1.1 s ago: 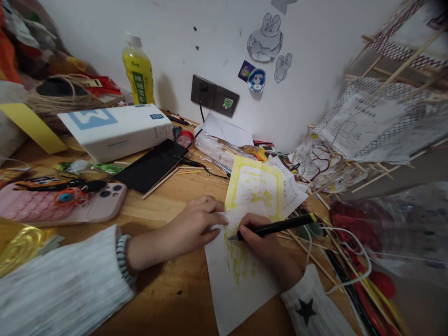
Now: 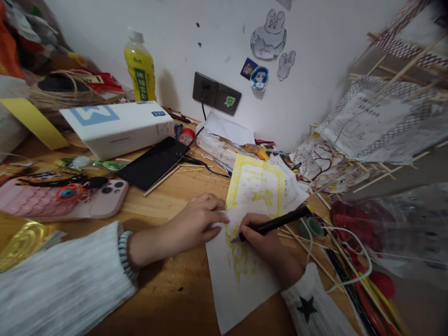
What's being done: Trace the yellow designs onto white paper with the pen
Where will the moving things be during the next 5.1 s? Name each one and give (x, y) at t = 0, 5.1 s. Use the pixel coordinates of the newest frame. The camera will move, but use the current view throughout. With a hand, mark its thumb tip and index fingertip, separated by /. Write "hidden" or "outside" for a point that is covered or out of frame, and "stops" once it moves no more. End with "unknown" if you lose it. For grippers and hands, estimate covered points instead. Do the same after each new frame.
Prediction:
black pen with yellow end: (272, 225) (300, 237)
white paper with yellow tracing: (243, 270) (267, 260)
left hand: (219, 228)/(230, 224) (238, 277)/(234, 271)
right hand: (241, 228)/(244, 238) (285, 205)/(282, 192)

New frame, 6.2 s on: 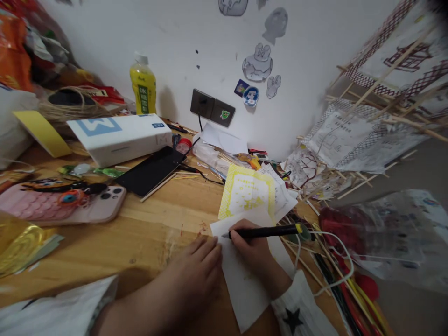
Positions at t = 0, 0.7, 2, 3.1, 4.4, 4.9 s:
white paper with yellow tracing: (251, 264) (251, 265) (251, 265) (245, 246) stops
left hand: (221, 288)/(223, 261) (221, 285)/(223, 260) (221, 285)/(220, 261) (218, 275)/(218, 245) stops
right hand: (232, 232)/(230, 238) (231, 234)/(229, 240) (234, 240)/(234, 245) (231, 233)/(229, 237) (233, 239)/(234, 244) (236, 242)/(236, 246)

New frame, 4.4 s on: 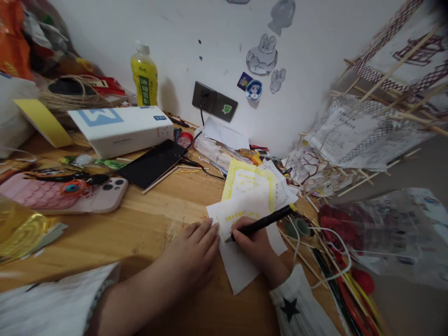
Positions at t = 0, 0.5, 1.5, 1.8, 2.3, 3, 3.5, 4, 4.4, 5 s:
white paper with yellow tracing: (246, 239) (246, 240) (243, 232) (244, 225) stops
left hand: (216, 266)/(218, 239) (216, 265)/(218, 240) (217, 267)/(219, 252) (220, 270)/(220, 243) stops
right hand: (233, 232)/(234, 237) (236, 235)/(237, 238) (237, 233)/(237, 236) (238, 230)/(236, 233) (232, 230)/(232, 235) (233, 230)/(234, 235) (234, 233)/(236, 238) (235, 235)/(238, 241) (235, 237)/(238, 241) (235, 243)/(237, 245)

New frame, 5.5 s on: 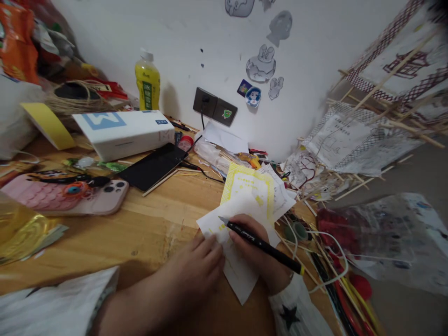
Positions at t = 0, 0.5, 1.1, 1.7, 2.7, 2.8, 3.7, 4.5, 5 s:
black pen with yellow end: (259, 244) (258, 235) (255, 237) (253, 221) (254, 220) (253, 220) (253, 219) (252, 218) (267, 220)
white paper with yellow tracing: (239, 244) (244, 251) (244, 252) (244, 251) (244, 252) (244, 252) (244, 251) (244, 251) (243, 237)
left hand: (217, 274)/(219, 261) (216, 273)/(220, 257) (215, 271)/(219, 258) (220, 271)/(220, 257) (217, 273)/(217, 259) (218, 273)/(216, 260) (216, 272)/(216, 258) (216, 271)/(217, 257) (218, 277)/(217, 241)
right hand: (233, 233)/(229, 225) (232, 230)/(227, 237) (232, 225)/(229, 217) (228, 227)/(227, 227) (229, 229)/(228, 230) (230, 228)/(228, 230) (231, 231)/(231, 233) (231, 233)/(233, 236) (242, 220)/(240, 220)

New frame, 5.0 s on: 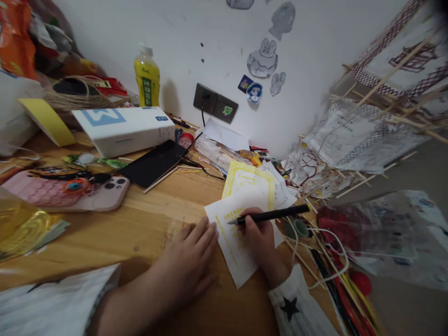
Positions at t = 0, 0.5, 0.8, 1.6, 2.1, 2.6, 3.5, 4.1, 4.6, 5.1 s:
black pen with yellow end: (267, 217) (261, 216) (260, 218) (259, 217) (260, 215) (261, 214) (258, 216) (261, 216) (258, 218) (257, 218)
left hand: (219, 272)/(218, 237) (219, 269)/(223, 250) (217, 269)/(223, 249) (218, 270)/(222, 250) (216, 270)/(223, 250) (220, 271)/(222, 248) (217, 270)/(223, 255) (220, 270)/(221, 251) stops
right hand: (243, 217)/(241, 217) (238, 221)/(236, 223) (234, 223)/(233, 224) (236, 224)/(235, 226) (237, 225)/(236, 228) (239, 225)/(239, 227) (236, 228)/(237, 230) (238, 227)/(238, 229) (236, 230)/(236, 231) (236, 231)/(237, 233)

